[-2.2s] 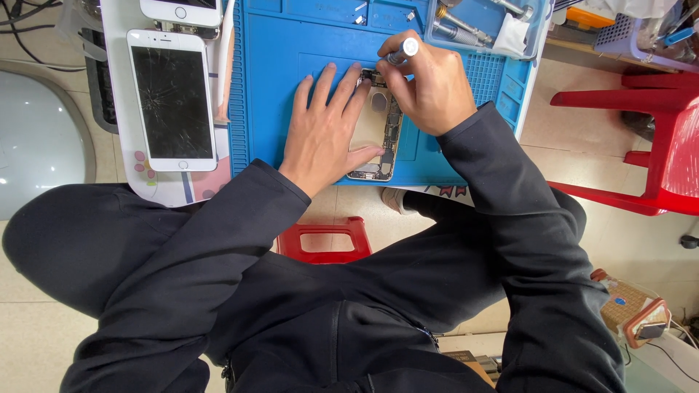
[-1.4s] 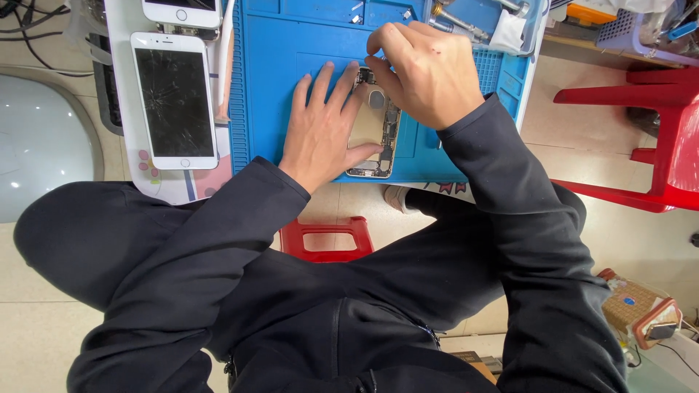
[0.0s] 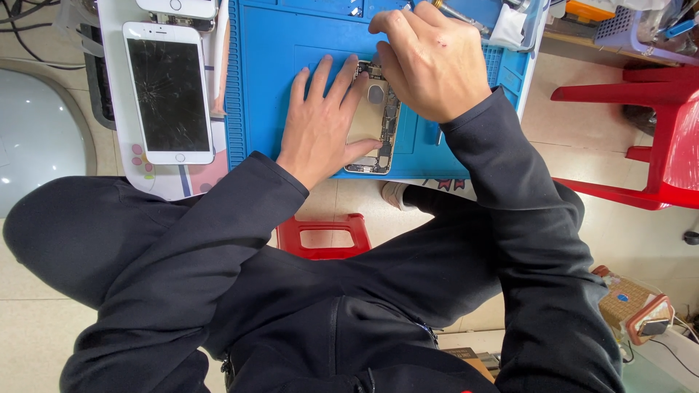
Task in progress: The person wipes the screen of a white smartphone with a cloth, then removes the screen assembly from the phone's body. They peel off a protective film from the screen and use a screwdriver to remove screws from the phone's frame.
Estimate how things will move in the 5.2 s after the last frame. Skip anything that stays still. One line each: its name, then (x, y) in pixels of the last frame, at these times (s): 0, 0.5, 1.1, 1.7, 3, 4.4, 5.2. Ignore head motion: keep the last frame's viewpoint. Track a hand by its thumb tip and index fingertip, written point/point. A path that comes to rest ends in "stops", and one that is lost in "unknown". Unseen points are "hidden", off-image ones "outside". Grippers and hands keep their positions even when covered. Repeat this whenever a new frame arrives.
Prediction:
gray precision screwdriver: hidden (389, 51) (393, 50) (408, 25) (435, 38) (391, 53) (377, 60)
left hand: (385, 143)/(363, 75) (385, 144)/(364, 74) (385, 144)/(364, 76) (386, 141)/(365, 73) (360, 109)/(334, 60) (372, 125)/(355, 83) (375, 126)/(359, 75)
right hand: (390, 36)/(382, 30) (392, 54)/(379, 37) (392, 53)/(381, 36) (393, 33)/(403, 3) (407, 46)/(430, 26) (369, 59)/(375, 56) (364, 48)/(363, 41)

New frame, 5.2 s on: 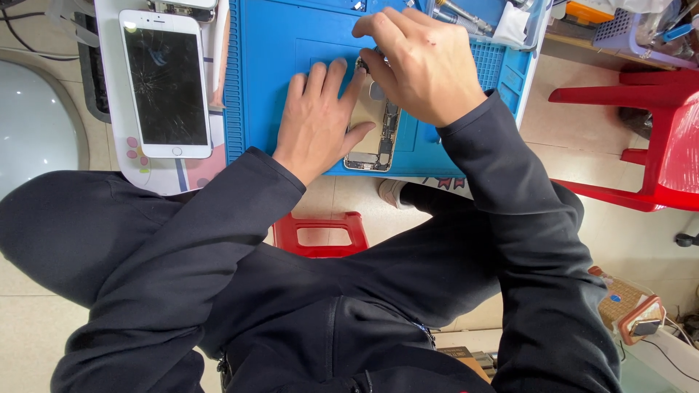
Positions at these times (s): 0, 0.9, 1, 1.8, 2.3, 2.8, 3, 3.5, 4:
gray precision screwdriver: (379, 53) (375, 54) (376, 52) (388, 37) (398, 30) (416, 27) (414, 32) (399, 45) (423, 27)
left hand: (375, 122)/(359, 69) (373, 122)/(359, 71) (373, 122)/(359, 71) (374, 122)/(357, 72) (372, 124)/(357, 77) (353, 88)/(299, 53) (354, 100)/(323, 59) (360, 105)/(349, 75) (360, 104)/(351, 69)
right hand: (366, 41)/(365, 34) (391, 36)/(380, 33) (397, 51)/(383, 35) (372, 35)/(383, 20) (381, 31)/(392, 13) (400, 19)/(419, 7) (398, 30)/(408, 12) (378, 46)/(390, 31) (404, 24)/(418, 15)

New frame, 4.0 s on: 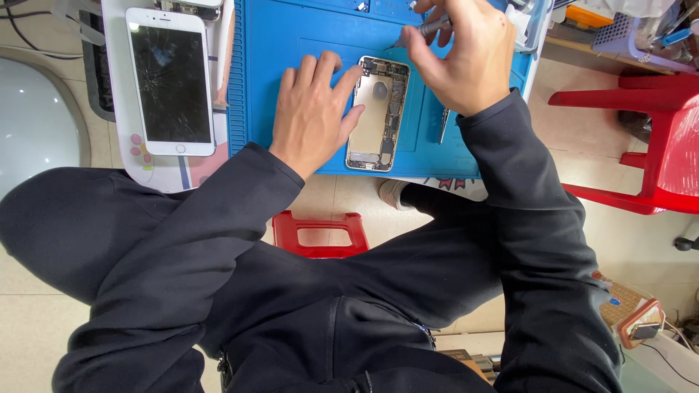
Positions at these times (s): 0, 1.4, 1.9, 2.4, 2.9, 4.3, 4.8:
opened gold phone frame: (377, 114) (376, 114) (382, 112) (364, 100) (378, 121) (354, 107) (351, 108)
gray precision screwdriver: (426, 28) (409, 71) (399, 84) (406, 79) (395, 92) (401, 71) (383, 74)
left hand: (362, 104)/(354, 70) (370, 174)/(365, 156) (364, 133)/(373, 144) (384, 125)/(325, 46) (409, 140)/(358, 59) (378, 137)/(361, 45) (373, 138)/(367, 58)
right hand: (407, 25)/(421, 16) (407, 74)/(401, 66) (401, 88)/(398, 62) (399, 88)/(398, 103) (391, 99)/(392, 114) (395, 72)/(404, 77) (372, 74)/(381, 72)

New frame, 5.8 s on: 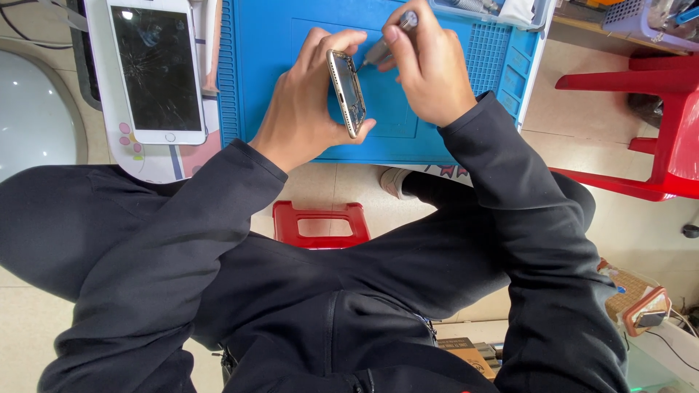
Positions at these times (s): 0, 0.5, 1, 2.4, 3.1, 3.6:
opened gold phone frame: (347, 93) (347, 93) (357, 112) (368, 107) stops
gray precision screwdriver: (387, 43) (421, 22) hidden outside stops
curved metal tweezers: (453, 95) (453, 95) (453, 95) (430, 71) (404, 71) (399, 72)
left hand: (371, 123)/(363, 40) (373, 127)/(360, 42) (390, 143)/(366, 74) (334, 103)/(358, 102) (349, 116)/(357, 109) (356, 116)/(362, 92)
right hand: (389, 31)/(389, 35) outside/(433, 1) outside (416, 69)/(407, 65) (395, 69)/(387, 58) (391, 69)/(381, 64)

